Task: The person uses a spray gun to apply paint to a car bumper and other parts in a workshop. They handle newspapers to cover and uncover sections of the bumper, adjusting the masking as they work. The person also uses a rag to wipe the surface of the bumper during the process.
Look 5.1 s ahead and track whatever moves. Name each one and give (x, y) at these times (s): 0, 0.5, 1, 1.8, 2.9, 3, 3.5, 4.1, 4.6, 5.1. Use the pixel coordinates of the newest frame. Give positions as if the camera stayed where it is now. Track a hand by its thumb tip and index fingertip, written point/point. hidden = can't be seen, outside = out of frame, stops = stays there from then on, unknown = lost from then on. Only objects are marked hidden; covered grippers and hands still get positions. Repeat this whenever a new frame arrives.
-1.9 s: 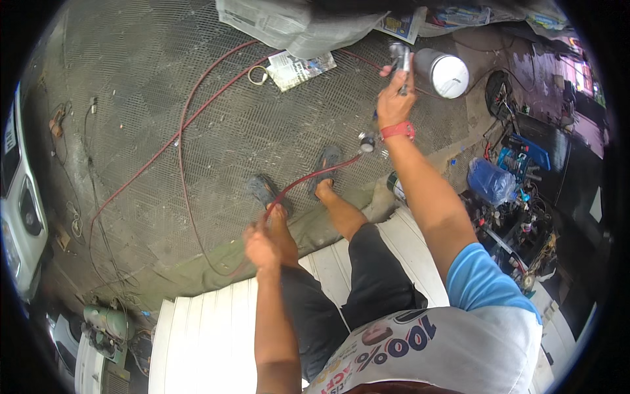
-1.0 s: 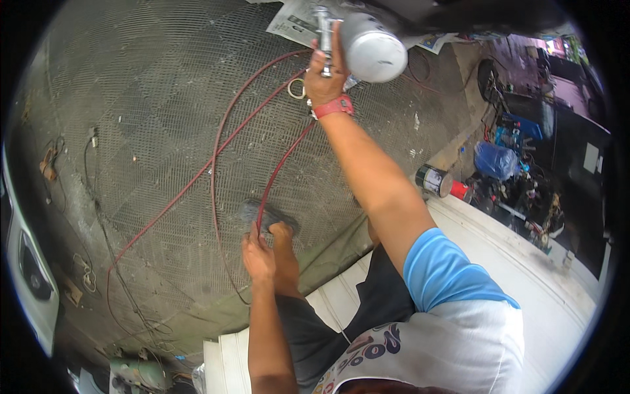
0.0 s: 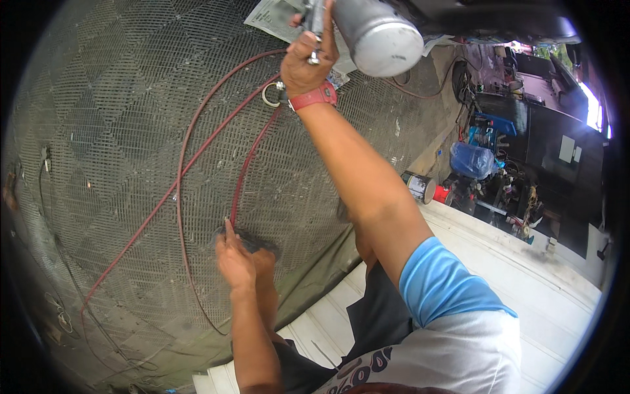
silver spray gun with paint cup: (340, 25) (426, 85) (420, 78) hidden outside outside hidden hidden hidden hidden
red air hose: (239, 187) (227, 193) (196, 197) (103, 253) hidden hidden hidden hidden hidden hidden
left hand: (236, 241)/(226, 223) (221, 238)/(212, 220) (194, 242)/(184, 226) (112, 324)/(99, 308) unknown
right hand: (303, 33)/outside (422, 91)/(415, 67) (420, 77)/(400, 62) unknown

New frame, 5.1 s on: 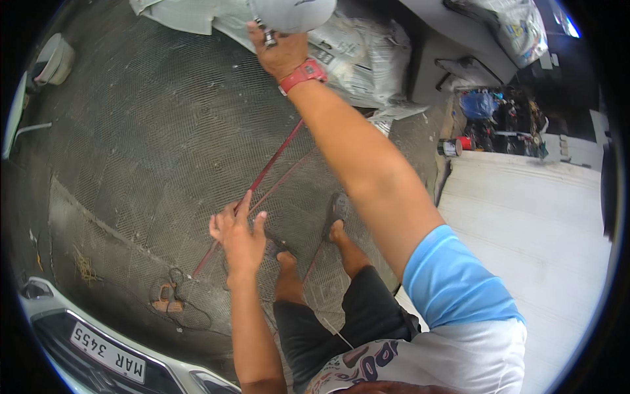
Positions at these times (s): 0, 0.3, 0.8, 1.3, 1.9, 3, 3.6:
silver spray gun with paint cup: (279, 14) (383, 81) (491, 120) (482, 110) (501, 125) (515, 120) (534, 91)
red air hose: (259, 180) (246, 211) (263, 259) (269, 248) (256, 199) (258, 257) (298, 264)
left hand: (262, 215)/(247, 193) (247, 247)/(231, 234) (267, 278)/(262, 268) (308, 270)/(299, 262) (325, 220)/(310, 212) (335, 283)/(324, 274) (378, 290)/(371, 279)
right hand: (244, 31)/(255, 25) (357, 88)/(380, 63) (493, 125)/(471, 113) (483, 121)/(473, 100) (505, 125)/(492, 111) (520, 124)/(505, 112) (542, 98)/(521, 88)

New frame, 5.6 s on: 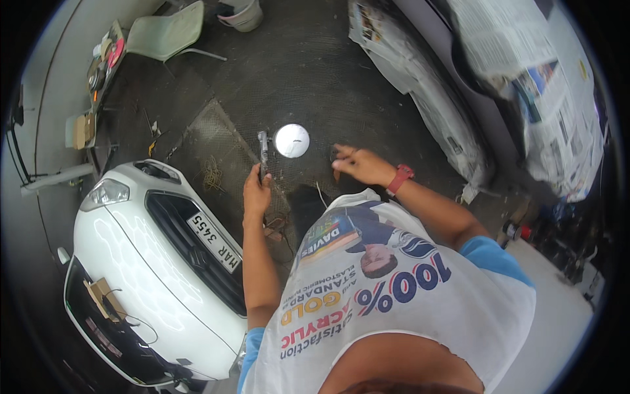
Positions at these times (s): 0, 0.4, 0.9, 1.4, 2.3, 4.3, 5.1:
silver spray gun with paint cup: (274, 146) (216, 101) (237, 80) (258, 77) (256, 74) (276, 92) (276, 92)
left hand: (268, 177)/(261, 166) (222, 130)/(218, 124) (236, 99)/(231, 96) (255, 94)/(251, 93) (249, 93)/(242, 89) unknown
right hand: (337, 166)/(339, 147) (346, 93)/(357, 91) (278, 152)/(293, 145) (280, 149)/(293, 138) (278, 145)/(292, 139) (326, 237)/(321, 241) (386, 286)/(376, 287)

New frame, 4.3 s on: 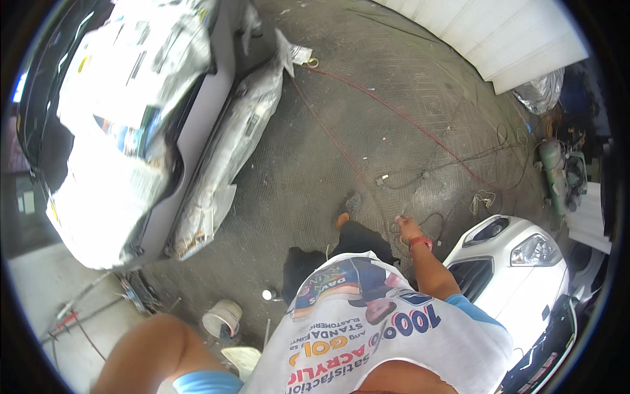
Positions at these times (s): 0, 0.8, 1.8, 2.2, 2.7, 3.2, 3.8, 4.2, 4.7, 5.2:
masking newspaper sheet: (276, 64) (276, 64) (276, 64) (276, 64) (276, 64) (271, 67) (268, 74) (266, 62) (263, 71) (265, 68)
right hand: (394, 217)/(402, 215) (429, 128)/(434, 136) outside outside outside (249, 25)/(243, 27) (245, 29)/(242, 32) (249, 24)/(246, 28) (241, 37)/(239, 43) (247, 26)/(247, 29)

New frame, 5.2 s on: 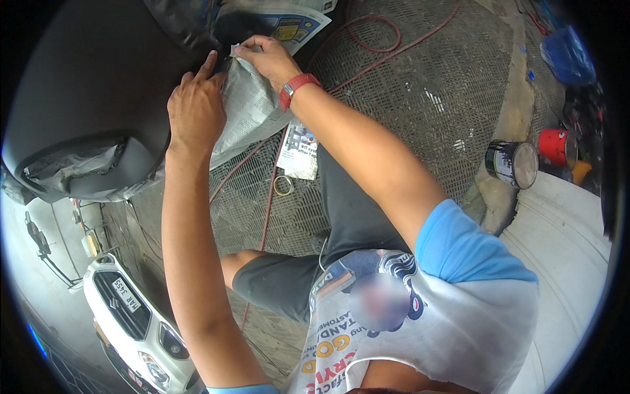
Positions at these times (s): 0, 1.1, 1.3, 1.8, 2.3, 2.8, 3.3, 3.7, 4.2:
masking newspaper sheet: (246, 106) (251, 83) (256, 80) (262, 98) (265, 119) (264, 148) (266, 158) (262, 166) (261, 179)
left hand: (214, 96)/(220, 74) (220, 99)/(227, 108) (221, 107)/(225, 115) (216, 137)/(222, 145) (218, 175)/(223, 180) (213, 208)/(216, 212) (205, 226)/(207, 229) (203, 236)/(205, 239) (207, 248)/(209, 252)
right hand: (233, 51)/(237, 53) (234, 123)/(230, 119) (234, 136)/(227, 129) (234, 185)/(226, 157) (229, 204)/(221, 182) (204, 154)/(213, 129) (189, 148)/(204, 138) (181, 155)/(194, 148) (179, 182)/(189, 176)

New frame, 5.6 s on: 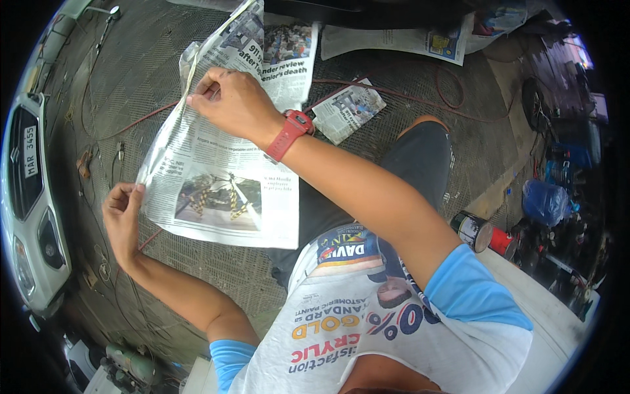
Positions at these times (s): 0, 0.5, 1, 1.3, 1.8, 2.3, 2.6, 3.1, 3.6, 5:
masking newspaper sheet: (231, 148) (203, 132) (196, 120) (187, 112) (188, 112) (195, 109) (191, 107) (202, 108) (216, 124) (229, 41)
left hand: (139, 185)/(140, 192) (116, 182)/(117, 190) (100, 185)/(104, 192) (94, 188)/(96, 192) (93, 185)/(95, 189) (98, 180)/(99, 184) (99, 183)/(100, 188) (114, 206)/(115, 214) (124, 195)/(122, 199) (46, 129)/(43, 135)
right hand: (191, 101)/(205, 95) (324, 95)/(324, 94) (421, 109)/(417, 110) (392, 115)/(395, 96) (342, 78)/(350, 55) (339, 76)/(345, 53) (308, 73)/(307, 50) (270, 25)/(287, 12) (281, 38)/(302, 30) (406, 29)/(408, 40)

